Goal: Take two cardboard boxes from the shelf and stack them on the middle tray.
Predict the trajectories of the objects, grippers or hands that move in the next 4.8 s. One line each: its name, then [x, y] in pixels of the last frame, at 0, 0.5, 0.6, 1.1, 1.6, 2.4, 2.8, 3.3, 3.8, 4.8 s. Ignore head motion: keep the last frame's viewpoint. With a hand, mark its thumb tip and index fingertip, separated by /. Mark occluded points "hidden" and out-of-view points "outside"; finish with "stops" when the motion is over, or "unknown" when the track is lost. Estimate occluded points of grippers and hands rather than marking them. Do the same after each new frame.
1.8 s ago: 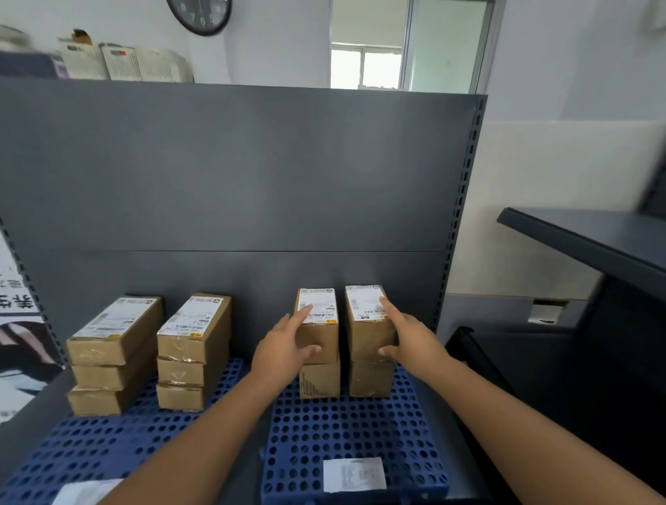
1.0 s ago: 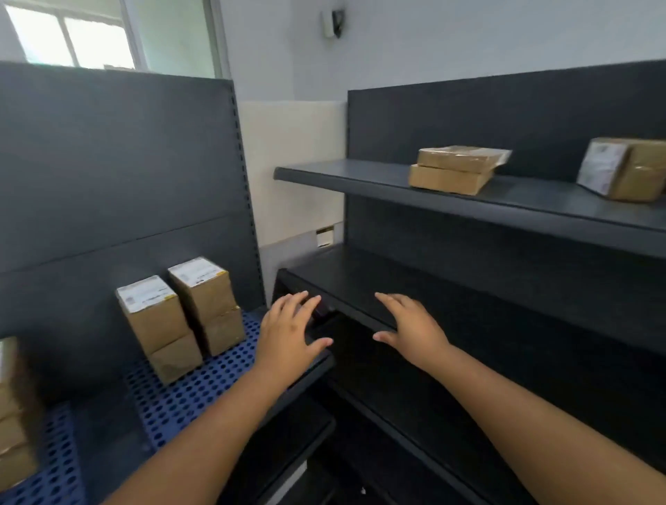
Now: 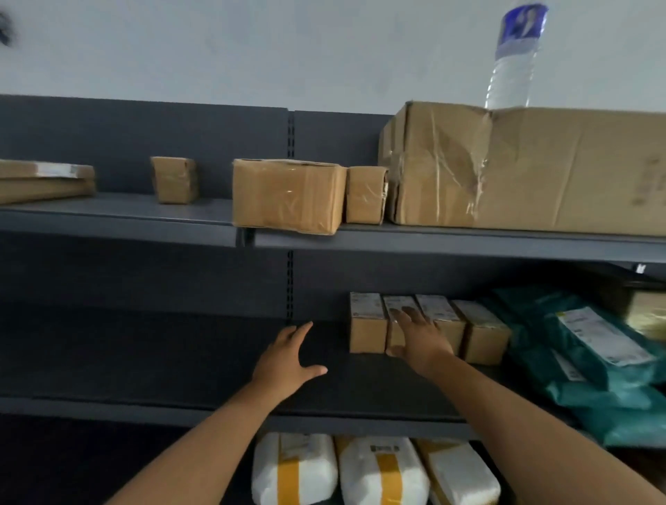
small cardboard box with white label: [367, 324] [369, 321] [367, 322] [352, 321] [253, 315] outside outside outside outside outside
small cardboard box with white label: [401, 321] [404, 325] [403, 326] [390, 323] [297, 314] outside outside outside outside outside
left hand: [326, 367]/[309, 320] [368, 342]/[356, 306] [368, 336]/[358, 313] [357, 336]/[350, 313] [256, 335]/[245, 307] outside unknown
right hand: [391, 348]/[394, 305] [418, 341]/[413, 301] [418, 341]/[412, 302] [402, 339]/[398, 302] [309, 334]/[308, 294] outside outside outside outside outside

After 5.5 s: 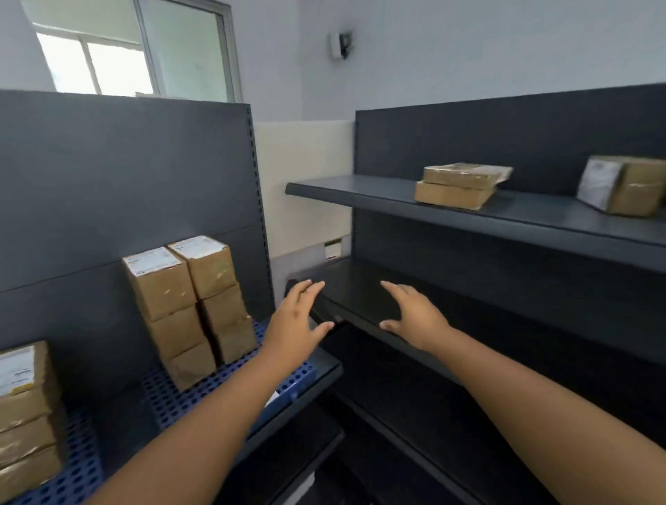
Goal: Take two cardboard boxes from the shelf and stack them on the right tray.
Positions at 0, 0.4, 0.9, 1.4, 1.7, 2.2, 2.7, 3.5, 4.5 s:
small cardboard box with white label: outside outside outside outside outside outside outside [292, 337] [224, 382]
small cardboard box with yellowed label: outside outside outside outside outside outside outside [359, 328] [266, 357]
left hand: [332, 320]/[320, 280] [526, 360]/[515, 308] outside outside outside outside outside [297, 363]/[284, 331] [232, 401]/[214, 373]
right hand: [381, 322]/[385, 279] [599, 381]/[613, 331] outside outside outside outside outside [371, 349]/[362, 311] [279, 374]/[265, 344]

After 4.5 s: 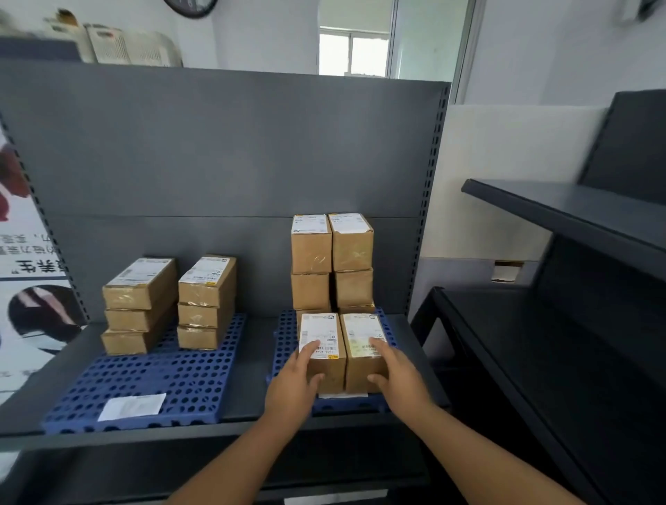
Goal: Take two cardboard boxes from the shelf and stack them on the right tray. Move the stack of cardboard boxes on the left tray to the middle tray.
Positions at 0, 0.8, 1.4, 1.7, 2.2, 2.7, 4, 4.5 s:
small cardboard box with white label: [311, 244] [311, 244] [313, 240] [314, 236] [318, 282] [317, 315] [312, 310] [310, 311]
small cardboard box with white label: [352, 242] [352, 242] [352, 240] [354, 236] [368, 283] [364, 316] [358, 310] [357, 309]
left hand: [321, 373]/[317, 340] [299, 291]/[273, 267] [311, 269]/[290, 223] [312, 267]/[294, 222] [314, 325]/[293, 269] [314, 358]/[294, 305] [309, 358]/[285, 307] [306, 358]/[282, 306]
right hand: [372, 376]/[371, 339] [369, 308]/[389, 274] [359, 264]/[374, 221] [362, 261]/[379, 218] [376, 320]/[400, 264] [372, 351]/[394, 299] [368, 356]/[380, 312] [370, 355]/[385, 309]

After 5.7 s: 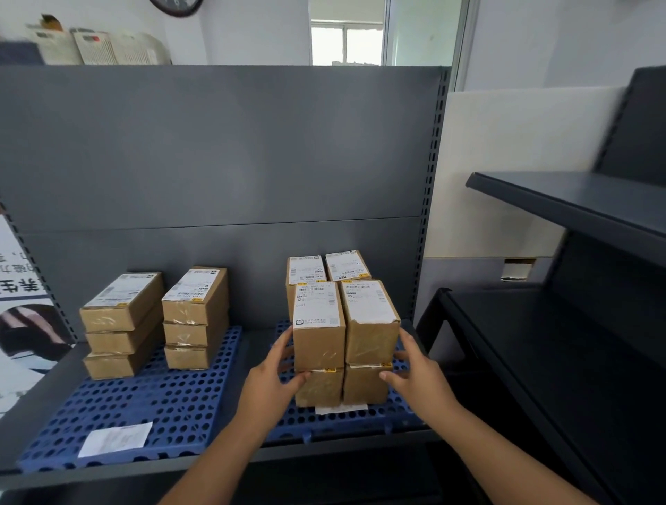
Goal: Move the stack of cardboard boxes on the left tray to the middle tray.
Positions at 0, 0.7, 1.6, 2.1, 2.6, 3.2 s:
stack of three flat cardboard boxes: [123, 324] [123, 324] [123, 324] [123, 324] [123, 324] [145, 320]
left hand: [311, 376]/[293, 326] [298, 385]/[276, 337] [187, 439]/[171, 386] [45, 412]/[25, 366] [106, 370]/[86, 316] [132, 364]/[115, 309]
right hand: [379, 375]/[392, 324] [382, 380]/[397, 331] [320, 445]/[332, 399] [216, 396]/[228, 350] [209, 355]/[223, 309] [202, 349]/[206, 302]

